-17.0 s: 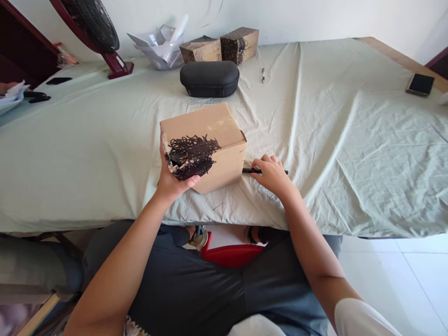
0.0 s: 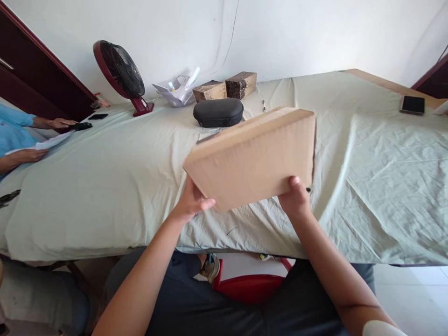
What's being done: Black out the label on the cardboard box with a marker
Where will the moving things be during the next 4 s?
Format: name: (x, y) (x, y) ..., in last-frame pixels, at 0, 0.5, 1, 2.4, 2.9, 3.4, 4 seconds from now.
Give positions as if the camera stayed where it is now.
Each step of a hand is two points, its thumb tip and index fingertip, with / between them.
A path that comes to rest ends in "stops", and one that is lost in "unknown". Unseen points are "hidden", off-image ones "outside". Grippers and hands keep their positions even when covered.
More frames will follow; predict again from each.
cardboard box with black scribbles: (252, 159) (257, 176) (245, 182) (245, 182) (240, 186) (243, 176) (229, 177)
black marker: (309, 189) (309, 189) (309, 189) (309, 189) (309, 189) (309, 189) (284, 185)
left hand: (219, 199)/(209, 164) (225, 212)/(197, 157) (205, 192)/(223, 180) (203, 208)/(206, 162) (213, 202)/(203, 159) (221, 215)/(190, 152) (214, 192)/(193, 155)
right hand: (291, 178)/(293, 145) (266, 220)/(313, 143) (269, 179)/(252, 170) unknown

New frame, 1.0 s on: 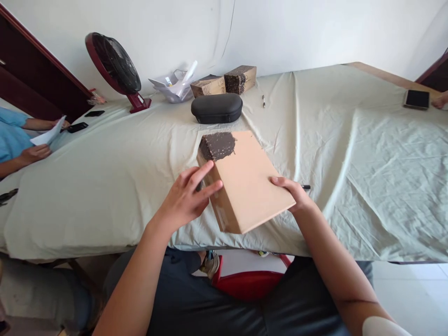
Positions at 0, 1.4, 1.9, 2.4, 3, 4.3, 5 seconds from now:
cardboard box with black scribbles: (244, 180) (243, 180) (238, 185) (241, 174) (227, 175) (237, 171) (236, 175)
black marker: (305, 187) (305, 187) (305, 187) (305, 187) (283, 183) (303, 141) (278, 134)
left hand: (202, 190)/(220, 179) (199, 208)/(202, 159) (210, 201)/(199, 156) (218, 215)/(185, 150) (211, 190)/(190, 152) (227, 209)/(198, 154) (230, 212)/(199, 154)

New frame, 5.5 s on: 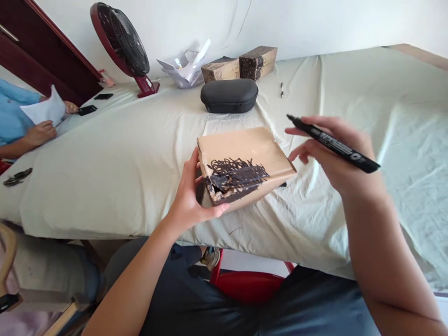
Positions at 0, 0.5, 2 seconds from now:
cardboard box with black scribbles: (244, 168) (239, 166) (234, 161)
black marker: (333, 144) (334, 164) (292, 185)
left hand: (229, 207)/(199, 147) (226, 202)/(198, 145) (204, 184)/(197, 173)
right hand: (300, 143)/(304, 125) (322, 160)/(305, 160) (271, 184)/(269, 180)

